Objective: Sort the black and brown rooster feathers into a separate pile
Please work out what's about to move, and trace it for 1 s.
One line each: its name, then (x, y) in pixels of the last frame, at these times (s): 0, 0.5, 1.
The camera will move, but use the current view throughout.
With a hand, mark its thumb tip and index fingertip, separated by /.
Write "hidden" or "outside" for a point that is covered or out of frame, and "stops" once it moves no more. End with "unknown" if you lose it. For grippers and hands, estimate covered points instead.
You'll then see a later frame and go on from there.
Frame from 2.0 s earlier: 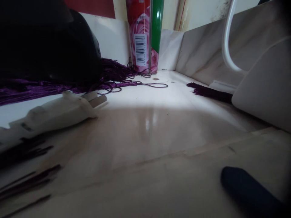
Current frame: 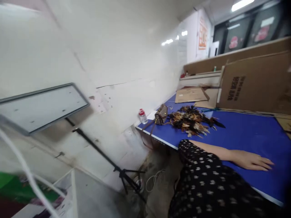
left hand: (246, 171)/(247, 170) (256, 173)/(264, 173) (255, 174)/(262, 175)

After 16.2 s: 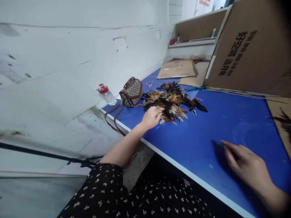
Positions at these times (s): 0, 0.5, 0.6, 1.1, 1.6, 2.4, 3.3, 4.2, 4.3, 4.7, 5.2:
feather bundle tied with blue cloth strip: (286, 126) (286, 126) (286, 126) outside (277, 111) (236, 123) (251, 122) (272, 112) (272, 113) (267, 116) (263, 113)
left hand: (164, 114)/(165, 113) (183, 114)/(186, 115) (181, 113)/(186, 113) (182, 114)/(186, 113) (182, 114)/(186, 113) (205, 109)/(210, 108) (242, 117)/(247, 112) (257, 102)/(250, 104) (261, 105)/(253, 106) (260, 112)/(252, 108) (248, 115)/(242, 114)
right hand: (225, 150)/(220, 139) (253, 128)/(263, 117) (274, 127)/outside (290, 128)/outside (268, 123)/(280, 118) (245, 119)/(247, 118) (260, 111)/(254, 110) (282, 104)/(276, 110) (271, 104)/(267, 108) (273, 104)/(272, 109) (262, 105)/(260, 110)

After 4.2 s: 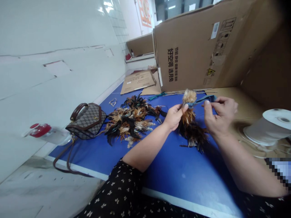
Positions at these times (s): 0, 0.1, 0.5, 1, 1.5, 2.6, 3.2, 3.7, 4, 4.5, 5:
feather bundle tied with blue cloth strip: (191, 121) (191, 122) (191, 123) (188, 121) (189, 124) (190, 126) (190, 126) (196, 124) (197, 122) (185, 117) (187, 119)
left hand: (190, 105)/(190, 106) (192, 107)/(192, 106) (196, 112)/(193, 108) (193, 114)/(189, 114) (198, 110)/(190, 116) (189, 117)/(186, 117) (188, 118)/(186, 116) (191, 113)/(191, 112) (192, 114)/(194, 109) (189, 111)/(187, 110) (194, 108)/(191, 110)
right hand: (205, 102)/(205, 106) (199, 103)/(200, 106) (201, 103)/(202, 106) (193, 106)/(195, 110) (192, 109)/(191, 110) (189, 114)/(185, 114) (189, 115)/(185, 115) (190, 110)/(189, 106) (193, 108)/(192, 109) (189, 113)/(188, 114) (196, 107)/(194, 105)

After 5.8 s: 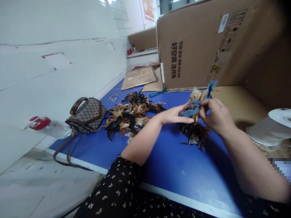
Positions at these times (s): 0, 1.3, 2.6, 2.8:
feather bundle tied with blue cloth strip: (195, 121) (186, 131) stops
left hand: (193, 124)/(196, 111) (180, 121)/(179, 123) (181, 118)/(180, 120) (181, 117)/(180, 119)
right hand: (201, 108)/(200, 106) (188, 122)/(188, 122) (185, 120)/(188, 121) (187, 116)/(189, 119)

